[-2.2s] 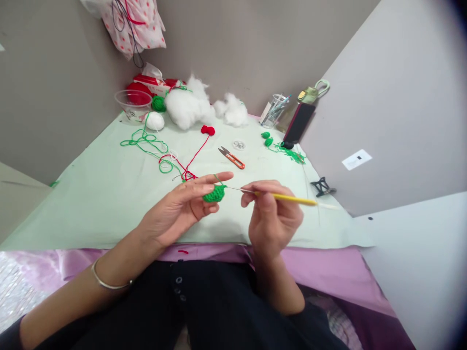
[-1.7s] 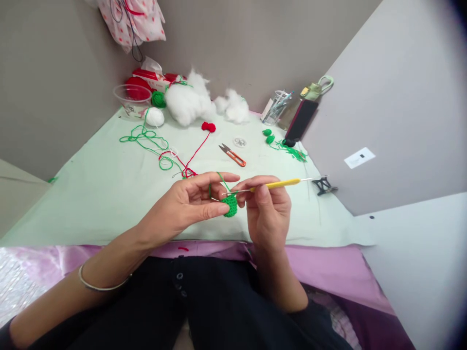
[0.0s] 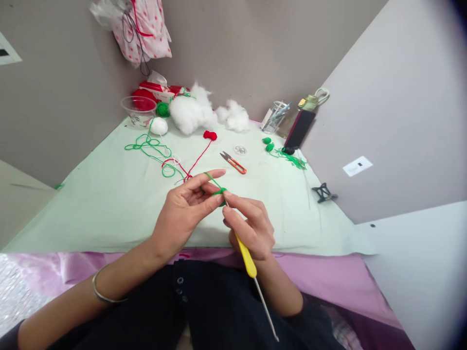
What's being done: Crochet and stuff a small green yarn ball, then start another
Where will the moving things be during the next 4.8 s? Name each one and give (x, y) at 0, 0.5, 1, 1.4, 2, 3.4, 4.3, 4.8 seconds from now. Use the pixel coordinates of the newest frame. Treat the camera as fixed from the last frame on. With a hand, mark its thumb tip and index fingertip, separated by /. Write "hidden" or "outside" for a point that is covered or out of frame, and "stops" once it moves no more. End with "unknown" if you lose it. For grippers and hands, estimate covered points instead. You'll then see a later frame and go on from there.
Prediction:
yellow crochet hook: (247, 257) (249, 250) (279, 211) (279, 211) hidden (279, 244) (288, 205) (263, 235)
small green crocheted ball: (220, 196) (221, 206) (215, 211) (210, 225) (222, 215) (218, 211) (223, 215) (226, 212)
left hand: (226, 195)/(224, 171) (227, 200)/(230, 177) (216, 213)/(231, 196) (208, 227)/(221, 220) (230, 202)/(238, 189) (223, 213)/(236, 190) (229, 209)/(239, 193) (232, 199)/(239, 188)
right hand: (228, 215)/(217, 214) (229, 216)/(220, 209) (254, 209)/(246, 207) (254, 215)/(245, 213) unknown

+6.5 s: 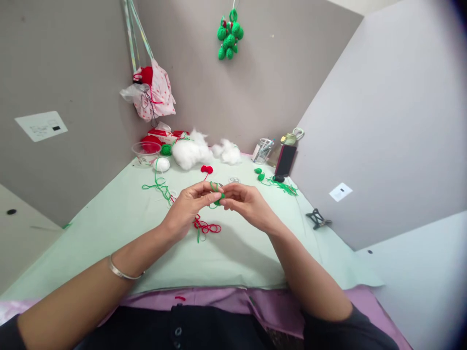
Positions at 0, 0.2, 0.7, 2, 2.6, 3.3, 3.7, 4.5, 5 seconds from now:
small green crocheted ball: (218, 197) (226, 180) (227, 182) (213, 192) (210, 191) (220, 203) stops
smaller clump of white stuffing: (228, 152) (228, 152) (228, 152) (228, 152) (228, 152) (225, 151) (232, 151) (223, 166) (214, 189)
left hand: (222, 193)/(220, 194) (220, 191)/(219, 191) (216, 180)/(218, 177) (213, 190)/(207, 190) (209, 192)/(210, 189) (208, 196)/(214, 193) (209, 193)/(213, 193) (201, 163)/(186, 152) (195, 159)/(194, 161)
right hand: (220, 201)/(218, 194) (227, 183)/(228, 180) (229, 183)/(229, 179) (216, 196)/(214, 201) (231, 183)/(227, 178) (217, 141)/(220, 138) (235, 135)/(239, 134) (223, 163)/(218, 154) (207, 183)/(198, 167)

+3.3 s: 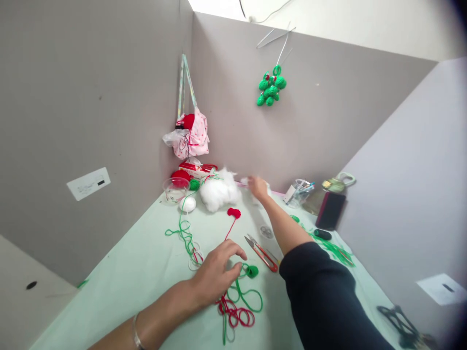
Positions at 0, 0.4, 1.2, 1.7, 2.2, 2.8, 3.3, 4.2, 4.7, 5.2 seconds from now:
small green crocheted ball: (252, 271) (252, 271) (252, 271) (252, 271) (252, 271) (252, 271) (252, 267) (251, 260) (236, 249) (242, 261)
smaller clump of white stuffing: (255, 191) (262, 190) (261, 229) (254, 278) (257, 269) (273, 210) (269, 223) stops
small tuft of white stuffing: hidden hidden hidden hidden (220, 242) (199, 236) (210, 262) (223, 302) (217, 287) (222, 301)
left hand: (239, 266)/(246, 263) (240, 263)/(246, 263) (235, 224)/(216, 201) (229, 222)/(227, 220) (227, 234)/(229, 227) (209, 222)/(197, 220) (228, 244)/(231, 234) (261, 283)/(248, 283) (246, 255)/(237, 275) (258, 273)/(245, 288)
right hand: (246, 179)/(249, 176) (266, 174)/(270, 172) (258, 221)/(252, 207) (239, 251)/(229, 225) (250, 241)/(237, 231) (273, 198)/(267, 183) (246, 282)/(231, 267) (272, 265)/(268, 235) (264, 271)/(264, 280) (254, 276)/(252, 272)

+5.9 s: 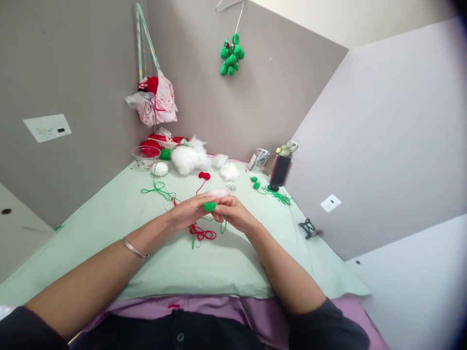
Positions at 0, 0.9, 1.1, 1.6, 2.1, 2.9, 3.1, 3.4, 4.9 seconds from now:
small tuft of white stuffing: (217, 194) (212, 199) (211, 200) (209, 201) (207, 197) (208, 199) (206, 198) (208, 196) (212, 204)
left hand: (222, 197)/(219, 209) (215, 199)/(209, 191) (213, 202)/(211, 195) (209, 201)/(208, 199) (206, 198)/(207, 193) (206, 199)/(204, 197) (203, 201)/(202, 196) (205, 198)/(204, 194) (215, 200)/(213, 196)
right hand: (211, 206)/(213, 214) (219, 202)/(217, 206) (218, 202)/(215, 206) (217, 204)/(219, 208) (215, 202)/(219, 207) (216, 202)/(219, 207) (212, 202)/(214, 208) (212, 198)/(217, 203) (217, 199)/(222, 203)

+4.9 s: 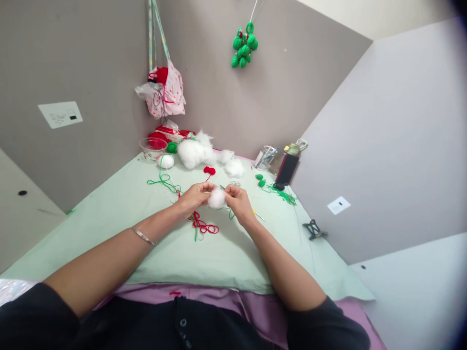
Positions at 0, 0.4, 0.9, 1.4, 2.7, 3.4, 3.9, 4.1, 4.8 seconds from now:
left hand: (221, 194)/(219, 191) (214, 195)/(212, 193) (218, 194)/(215, 190) (215, 192)/(208, 189) (224, 194)/(220, 188) (216, 195)/(209, 191) (224, 196)/(216, 190) (218, 195)/(210, 189) (224, 196)/(217, 191)
right hand: (223, 194)/(227, 199) (219, 197)/(223, 200) (221, 195)/(228, 198) (220, 200)/(219, 200) (225, 191)/(231, 198) (215, 205)/(219, 204) (224, 193)/(229, 198) (218, 201)/(221, 202) (223, 192)/(230, 198)

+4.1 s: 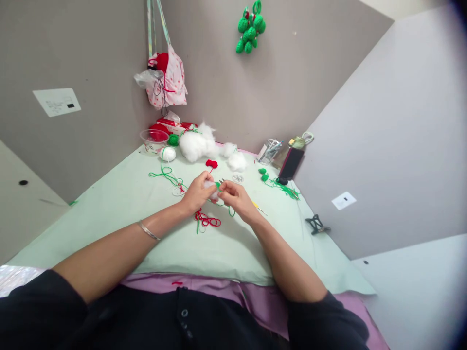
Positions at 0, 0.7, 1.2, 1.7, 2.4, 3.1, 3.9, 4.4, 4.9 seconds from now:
left hand: (220, 188)/(212, 182) (226, 189)/(220, 184) (221, 186)/(213, 183) (227, 187)/(217, 186) (226, 187)/(218, 184) (223, 186)/(215, 184) (219, 185)/(212, 181) (220, 184)/(213, 184) (228, 187)/(220, 189)
right hand: (220, 194)/(223, 195) (226, 186)/(233, 191) (218, 192)/(225, 194) (222, 187)/(230, 195) (225, 187)/(231, 193) (221, 191)/(228, 194) (222, 187)/(225, 193) (223, 191)/(223, 191) (223, 186)/(230, 193)

